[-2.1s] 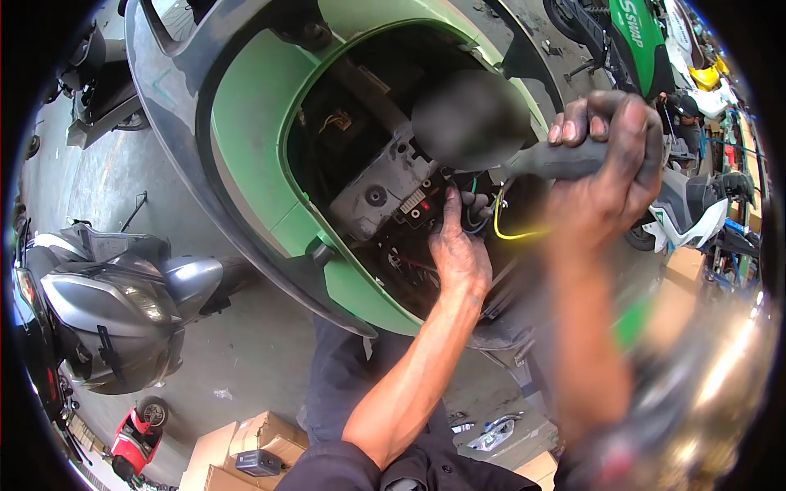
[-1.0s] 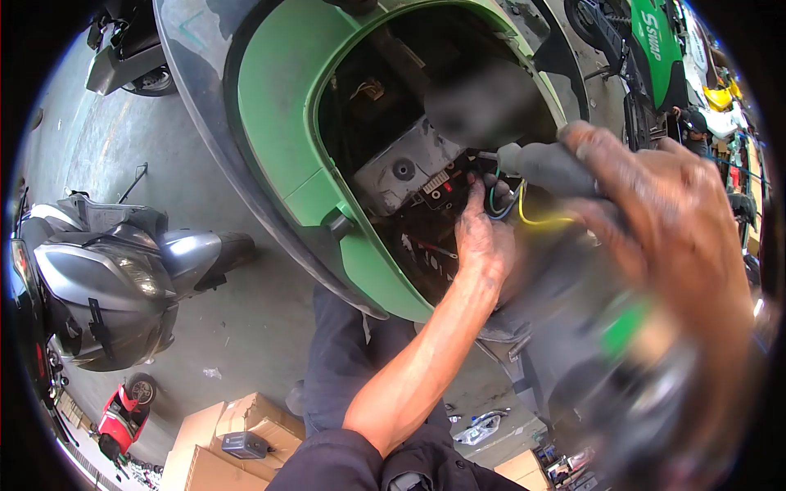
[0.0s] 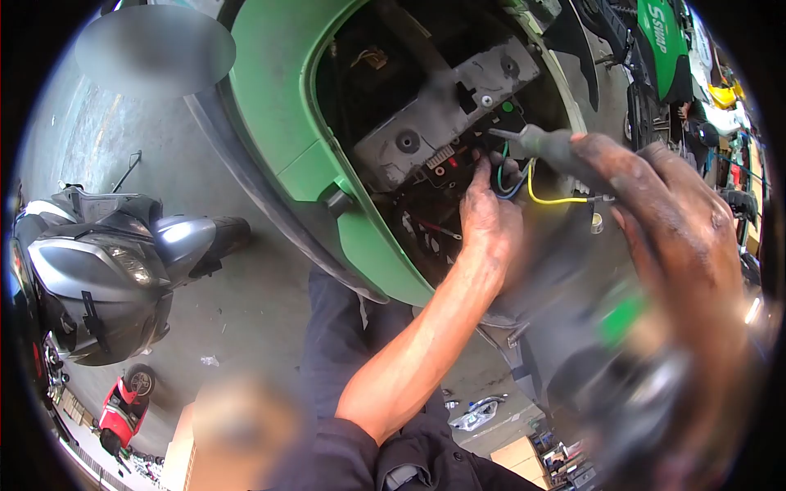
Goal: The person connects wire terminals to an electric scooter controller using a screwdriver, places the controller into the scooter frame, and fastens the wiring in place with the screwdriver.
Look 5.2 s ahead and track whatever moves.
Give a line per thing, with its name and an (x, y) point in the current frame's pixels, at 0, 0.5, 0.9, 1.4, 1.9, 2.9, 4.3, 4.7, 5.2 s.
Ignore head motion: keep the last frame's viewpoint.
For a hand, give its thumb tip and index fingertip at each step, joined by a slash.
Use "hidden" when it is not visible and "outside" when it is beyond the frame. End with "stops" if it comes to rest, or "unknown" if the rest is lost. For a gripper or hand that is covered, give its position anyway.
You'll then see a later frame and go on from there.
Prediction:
grey-handled screwdriver: (553, 147) (558, 147) (563, 163) (568, 159) (552, 154) (543, 147) (550, 165) (523, 195) (546, 158)
left hand: (482, 156)/(489, 153) (480, 157)/(493, 152) (530, 176)/(571, 166) (521, 126)/(565, 122) (506, 133)/(547, 123) (475, 170)/(488, 183) (506, 154)/(566, 151) (478, 127)/(533, 157) (504, 144)/(539, 135)
right hand: (612, 219)/(598, 132) (611, 205)/(607, 125) (600, 211)/(626, 188) (623, 206)/(632, 150) (596, 215)/(586, 120) (632, 193)/(606, 131) (599, 209)/(620, 149) (577, 242)/(534, 182) (606, 226)/(605, 131)

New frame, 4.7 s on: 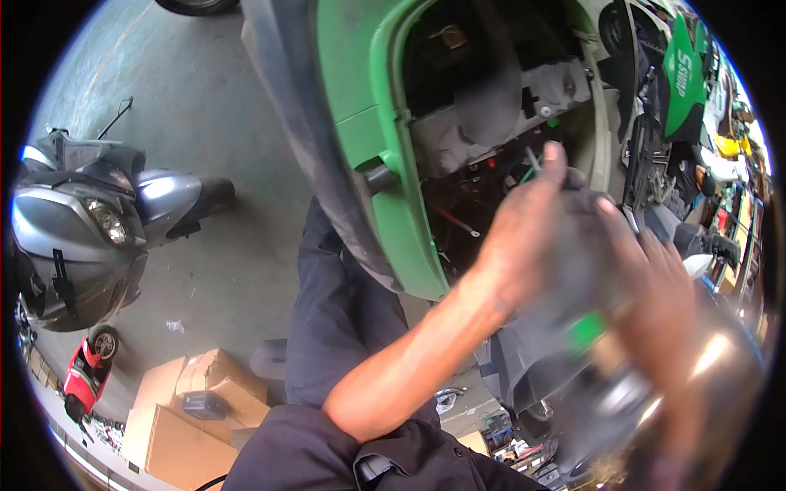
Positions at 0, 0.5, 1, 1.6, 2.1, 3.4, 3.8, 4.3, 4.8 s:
grey-handled screwdriver: (575, 215) (605, 188) (601, 189) (604, 185) (601, 200) (572, 182) (573, 192) (574, 196) (564, 192)
black scooter controller: (510, 156) (510, 156) (510, 156) (510, 156) (510, 156) (497, 170) (497, 178) (500, 177) (513, 159)
left hand: (547, 141)/(580, 178) (574, 165)/(600, 164) (588, 166)/(606, 183) (564, 144)/(613, 161) (577, 165)/(608, 180) (501, 169)/(511, 206) (505, 165)/(523, 194) (504, 172)/(512, 199) (493, 153)/(520, 177)
right hand: (613, 267)/(599, 209) (639, 259)/(663, 183) (638, 266)/(649, 194) (648, 250)/(662, 214) (632, 254)/(656, 200) (595, 251)/(590, 184) (577, 263)/(594, 181) (566, 241)/(591, 185) (567, 223)/(562, 186)

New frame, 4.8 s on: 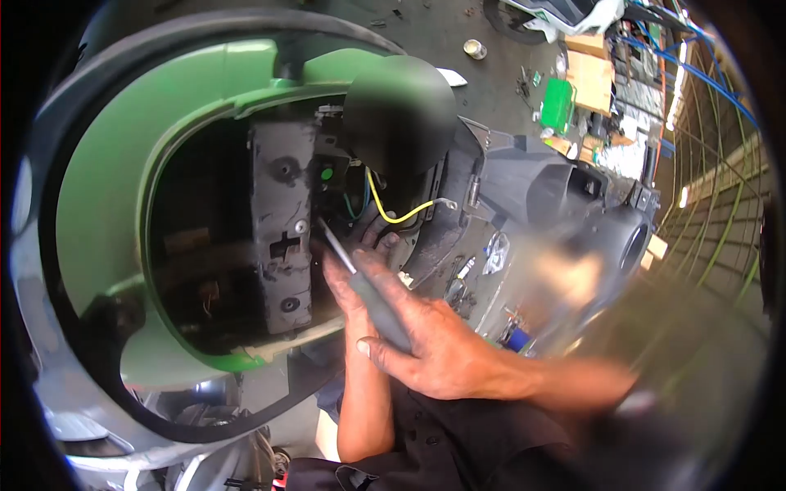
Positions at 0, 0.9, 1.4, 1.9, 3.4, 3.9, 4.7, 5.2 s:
grey-handled screwdriver: (367, 291) (376, 272) (364, 271) (377, 254) (433, 264) (381, 246) hidden hidden
black scooter controller: (328, 209) (320, 208) (323, 207) (322, 209) hidden hidden (334, 210) (365, 217)
left hand: (311, 239)/(348, 204) (369, 277)/(337, 267) (374, 265)/(320, 249) (378, 261)/(318, 249) (345, 235)/(285, 210) (354, 232)/(287, 207) (372, 270)/(329, 229) (390, 262)/(376, 228)
right hand: (377, 348)/(367, 264) (393, 314)/(370, 256) (371, 298)/(358, 248) (401, 273)/(357, 234) (433, 274)/(428, 271) (376, 243)/(371, 242) (400, 231)/(393, 227) (407, 226)/(397, 216)

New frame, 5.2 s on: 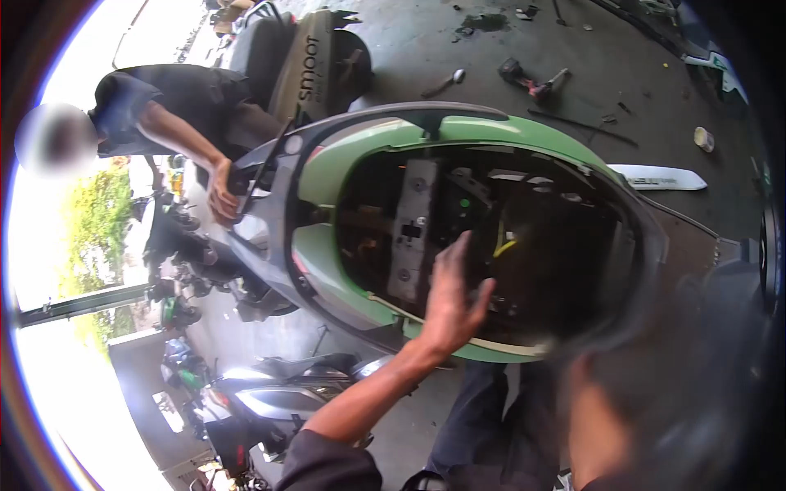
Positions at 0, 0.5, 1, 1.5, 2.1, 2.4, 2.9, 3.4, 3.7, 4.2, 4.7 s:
left hand: (487, 281)/(465, 233) (495, 277)/(487, 249) (472, 289)/(461, 262) (479, 293)/(468, 263) (483, 296)/(473, 266) (487, 298)/(478, 268) (474, 293)/(466, 272) (516, 312)/(505, 291) (486, 296)/(485, 279) (493, 295)/(492, 276) (481, 294)/(458, 260)
right hand: (574, 305)/(574, 297) (556, 308)/(557, 299) (552, 314)/(553, 305) (552, 319)/(553, 308) (555, 329)/(556, 318) (559, 335)/(561, 324) (559, 330)/(564, 323) (568, 328)/(566, 327) (578, 352)/(590, 348) (575, 341)/(590, 327) (592, 363)/(594, 359)

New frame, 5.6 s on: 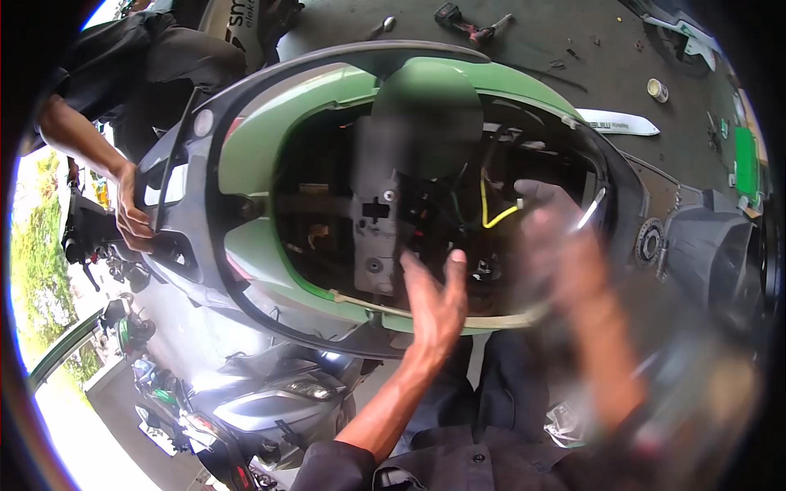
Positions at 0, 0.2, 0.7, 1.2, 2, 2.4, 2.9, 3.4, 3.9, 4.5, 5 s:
grey-handled screwdriver: (580, 225) hidden hidden hidden (578, 213) (499, 241) (491, 238) (475, 231) (462, 241) (449, 233) hidden
yellow wire with ring terminal: (489, 225) (487, 224) (493, 199) (488, 224) (483, 237) (466, 235) (456, 241) (440, 245) (432, 254) (446, 256) (457, 257)
left hand: (456, 252)/(403, 234) (484, 277)/(418, 244) (455, 257)/(456, 243) (454, 276)/(453, 265) (453, 247)/(477, 235) (457, 245)/(473, 226) (460, 251)/(458, 224) (462, 255)/(435, 254) (462, 242)/(434, 245) (470, 237)/(451, 235) (460, 238)/(455, 242)
right hand: (540, 214)/(523, 206) (511, 226)/(504, 219) (454, 236)/(467, 229) (469, 246)/(485, 240) (521, 241)/(516, 231) (452, 250)/(444, 235) (442, 253)/(443, 231) (437, 246)/(443, 223) (428, 255)/(430, 232) (406, 255)/(439, 223) (646, 230)/(639, 241)

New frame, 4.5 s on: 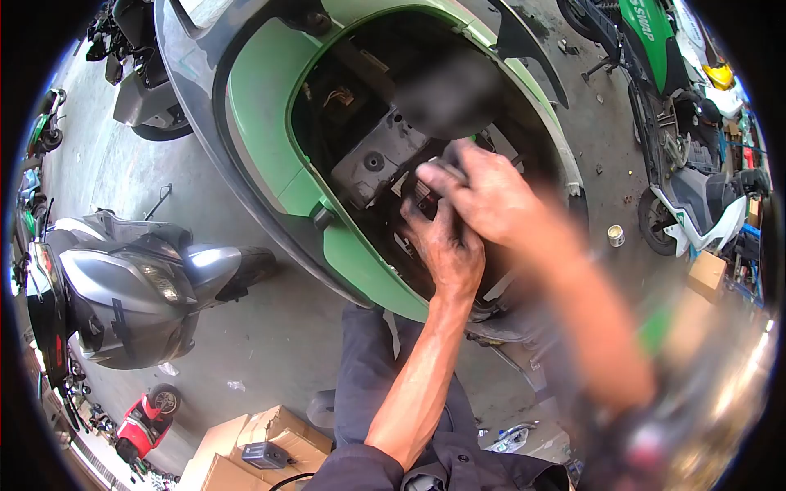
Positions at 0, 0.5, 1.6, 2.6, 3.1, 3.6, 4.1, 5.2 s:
grey-handled screwdriver: (473, 184) hidden (482, 205) (430, 175) (442, 187) (449, 187) (454, 183) (434, 226)
yellow wire with ring terminal: (454, 200) (460, 205) (450, 207) (446, 216) (445, 217) (448, 217) (448, 217) hidden
black scooter controller: (424, 176) (448, 169) (453, 166) stops
left hand: (473, 204)/(456, 192) (463, 199)/(453, 200) (462, 201)/(454, 198) (460, 200)/(451, 199) (458, 200)/(442, 205) (457, 199)/(392, 190) (450, 202)/(392, 183) (445, 200)/(390, 183)
right hand: (425, 173)/(462, 172) (599, 290)/(584, 298) (514, 231)/(497, 194) (493, 193)/(420, 137) (488, 215)/(456, 167) (505, 213)/(459, 173) (505, 198)/(466, 161) (498, 274)/(462, 230)

